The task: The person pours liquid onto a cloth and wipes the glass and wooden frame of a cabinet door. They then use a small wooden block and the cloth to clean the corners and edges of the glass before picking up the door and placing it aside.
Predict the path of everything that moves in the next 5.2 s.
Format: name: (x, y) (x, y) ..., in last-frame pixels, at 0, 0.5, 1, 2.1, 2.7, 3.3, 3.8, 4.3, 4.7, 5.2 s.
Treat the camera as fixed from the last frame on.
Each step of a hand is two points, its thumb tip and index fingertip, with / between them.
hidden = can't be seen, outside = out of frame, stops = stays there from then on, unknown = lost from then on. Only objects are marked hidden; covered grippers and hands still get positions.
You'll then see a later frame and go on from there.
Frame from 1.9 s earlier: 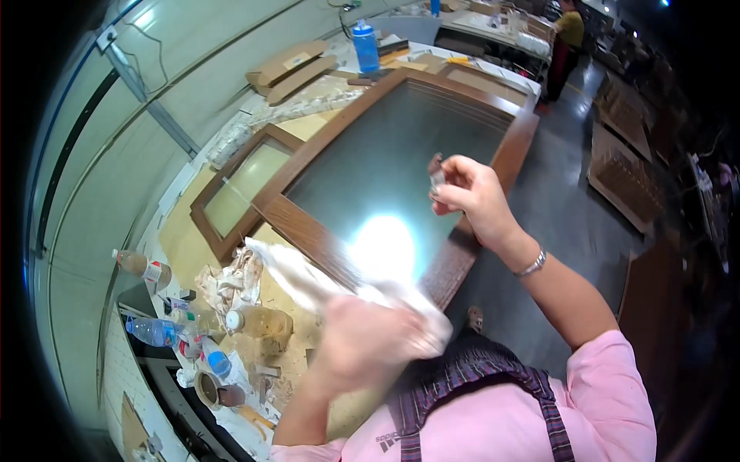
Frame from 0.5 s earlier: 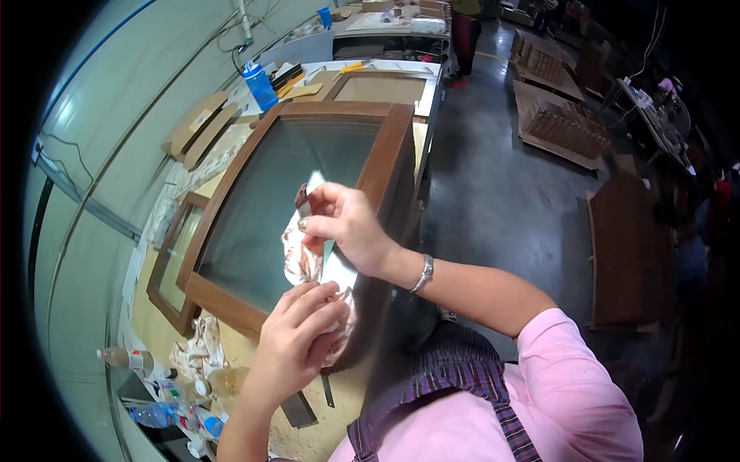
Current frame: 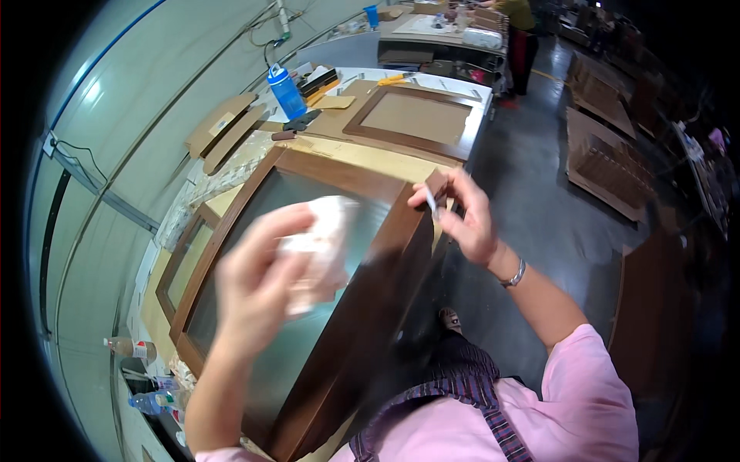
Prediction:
stained white cloth: (318, 248) (305, 204) (199, 253) (172, 365) (325, 380) (273, 411) (305, 384) (277, 369) (277, 369) (268, 386)
small brown sanding block: (435, 191) (438, 218) (445, 214) (449, 205) (449, 199) (451, 196) (450, 195) (370, 300) (313, 416) outside
left hand: (294, 266)/(303, 233) (301, 217)/(306, 203) (200, 257)/(193, 239) (187, 371)/(177, 355) (291, 423)/(275, 401) (300, 424)/(279, 419) (316, 405)/(298, 400) (342, 342)/(310, 300) (310, 449)/(288, 389) outside
right hand: (435, 212)/(430, 193) (437, 232)/(421, 199) (440, 233)/(430, 200) (441, 225)/(436, 194) (447, 222)/(441, 189) (448, 218)/(439, 184) (447, 216)/(438, 183) (404, 298)/(359, 321) (331, 412)/(318, 423) (275, 342)/(256, 368)

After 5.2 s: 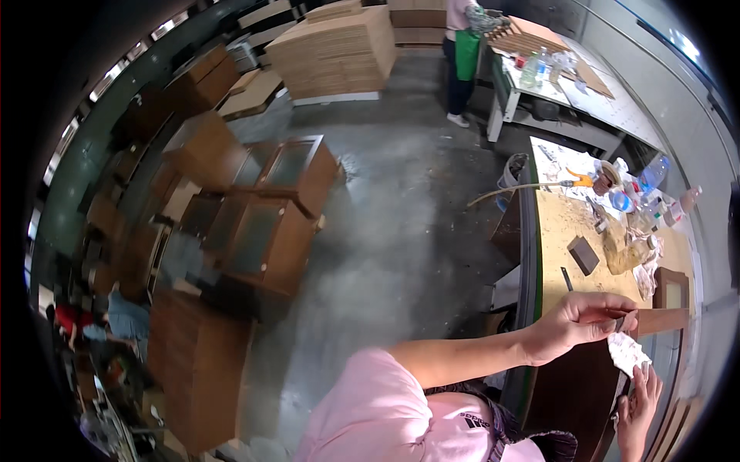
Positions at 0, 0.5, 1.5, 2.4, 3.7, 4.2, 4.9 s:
stained white cloth: (628, 352) (623, 424) (616, 448) outside outside (614, 353) (594, 266)
small brown sanding block: (621, 322) (594, 369) hidden hidden hidden outside outside
left hand: (612, 330)/(632, 306) (586, 369)/(598, 350) (605, 328)/(619, 333) outside outside (619, 376)/(627, 371) (607, 283)/(611, 273)
right hand: (631, 396)/(641, 370) (628, 439)/(635, 426) (614, 450)/(616, 448) unknown

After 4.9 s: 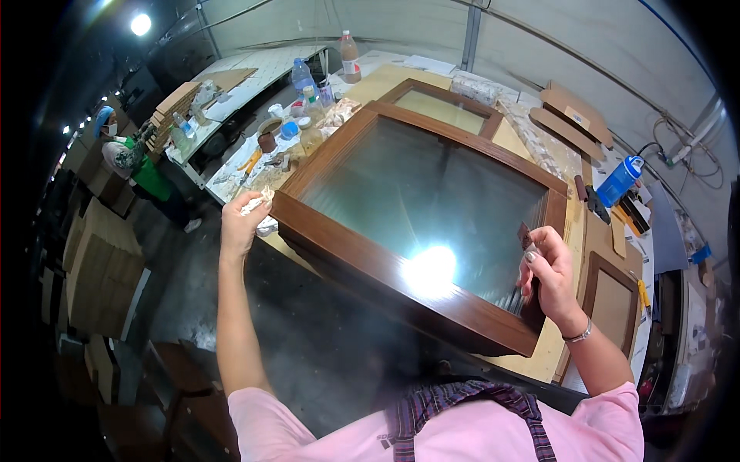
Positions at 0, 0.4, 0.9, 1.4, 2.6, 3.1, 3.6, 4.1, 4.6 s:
stained white cloth: (260, 208) (270, 203) (305, 215) (359, 271) (239, 195) (492, 155) (447, 135) (367, 152) (443, 202)
small brown sanding block: (526, 239) (532, 242) (530, 238) (465, 96) (530, 144) (478, 349) (446, 345) (459, 335) (461, 300)
left hand: (269, 204)/(266, 197) (319, 225)/(322, 215) (347, 243)/(349, 235) (452, 299)/(437, 273) (237, 177)/(239, 174) (473, 179)/(496, 168) (440, 148)/(465, 140) (366, 167)/(381, 156) (504, 318)/(512, 258)
right hand: (529, 251)/(528, 246) (533, 253)/(531, 247) (530, 248)/(527, 238) (465, 105)/(469, 111) (522, 145)/(520, 148) (523, 332)/(531, 309) (516, 334)/(528, 304) (521, 328)/(531, 302) (498, 314)/(476, 271)

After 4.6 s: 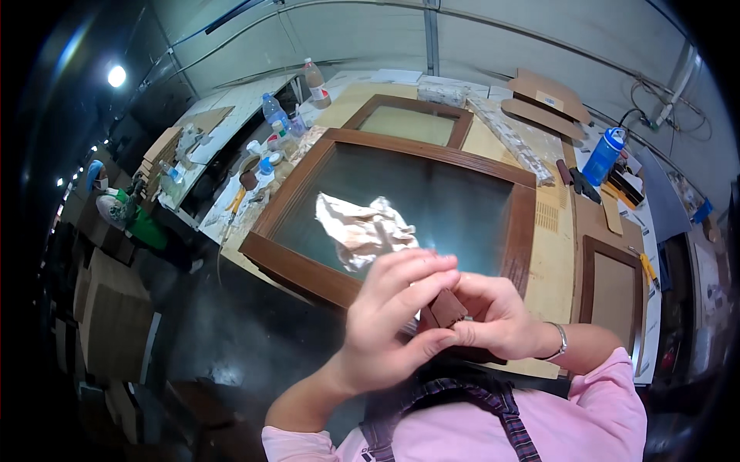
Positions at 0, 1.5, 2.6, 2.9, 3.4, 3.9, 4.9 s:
stained white cloth: (368, 229) (342, 222) (410, 247) (418, 249) (508, 255) (527, 326) (559, 250)
small brown sanding block: (445, 310) (251, 240) stops
large wooden cabinet door with glass pane: (399, 214) (399, 214) (399, 214) (399, 214) (399, 214) (400, 221) (382, 195)
yellow air blow gun: (236, 201) (223, 199) (228, 289) (257, 326) (283, 311) (310, 287) (303, 324)
left hand: (453, 333)/(449, 272) (231, 204)/(224, 202) (231, 308)/(219, 283) (259, 345)/(250, 318) (291, 335)/(285, 304) (305, 298)/(306, 274) (303, 344)/(296, 317)
right hand: (446, 330)/(424, 287) (376, 276)/(370, 241) (358, 246)/(358, 240) (359, 240)/(360, 235) (435, 232)/(429, 224) (432, 322)/(445, 306) (461, 285)/(467, 243)

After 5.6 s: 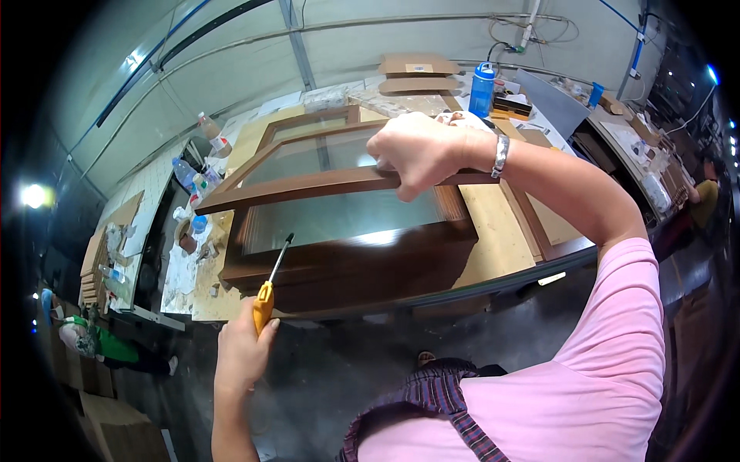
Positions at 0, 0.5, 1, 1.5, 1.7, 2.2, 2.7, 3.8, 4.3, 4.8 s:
stained white cloth: (458, 122) (463, 127) (459, 137) (466, 182) (468, 184) (447, 203) (458, 213) (472, 186) (252, 148) (253, 155)
large wooden cabinet door with glass pane: (330, 156) (340, 159) (341, 162) (339, 183) (339, 185) (345, 199) (357, 212) (352, 218) stops
yellow air blow gun: (264, 305) (331, 314) (380, 293) (273, 360) (223, 353) (198, 292) (183, 280) (183, 262) stops
left hand: (269, 317)/(255, 301) (340, 335)/(326, 309) (379, 318)/(370, 294) (285, 360)/(265, 344) (235, 351)/(218, 343) (205, 292)/(194, 297) (188, 273)/(184, 286) (241, 232)/(238, 214) (243, 174)/(239, 143) (253, 150)/(253, 148)
right hand: (406, 187)/(402, 161) (410, 191)/(405, 166) (409, 204)/(402, 180) (423, 238)/(414, 214) (427, 241)/(417, 218) (430, 262)/(412, 233) (429, 270)/(407, 230) (449, 201)/(476, 192) (244, 119)/(238, 133) (272, 153)/(295, 159)

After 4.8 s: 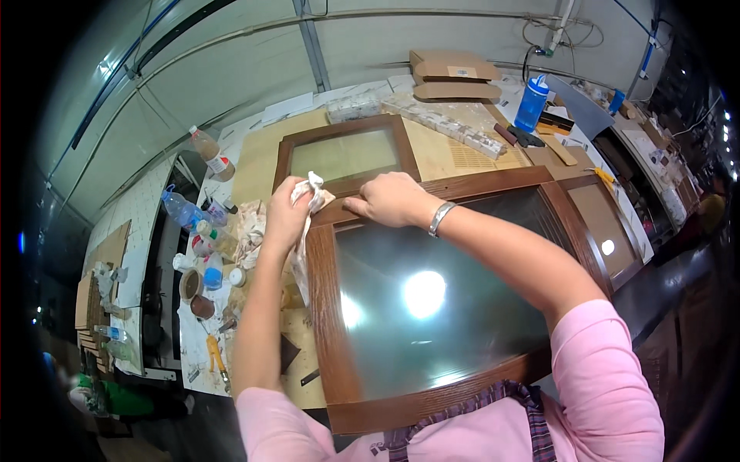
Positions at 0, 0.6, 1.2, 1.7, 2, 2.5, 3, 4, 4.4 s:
stained white cloth: (308, 202) (307, 210) (284, 215) (297, 210) (488, 200) (531, 171) (459, 294) hidden hidden
large wooden cabinet door with glass pane: (445, 289) (445, 289) (445, 289) (445, 289) (445, 289) (445, 289) (445, 289) (445, 289) (436, 272)
left hand: (309, 194)/(306, 189) (309, 212)/(304, 210) (271, 207)/(270, 206) (307, 238)/(292, 192) (382, 276)/(379, 230) (390, 278)/(385, 217) (434, 360)/(463, 324) (250, 294)/(247, 283) (415, 360)/(415, 337)
right hand: (346, 204)/(376, 209) (357, 201)/(386, 207) (351, 204)/(381, 208) (303, 204)/(290, 221) (506, 187)/(497, 165) (535, 178)/(519, 155) (569, 269)/(578, 233) (566, 272)/(573, 233) (576, 224)/(572, 226)

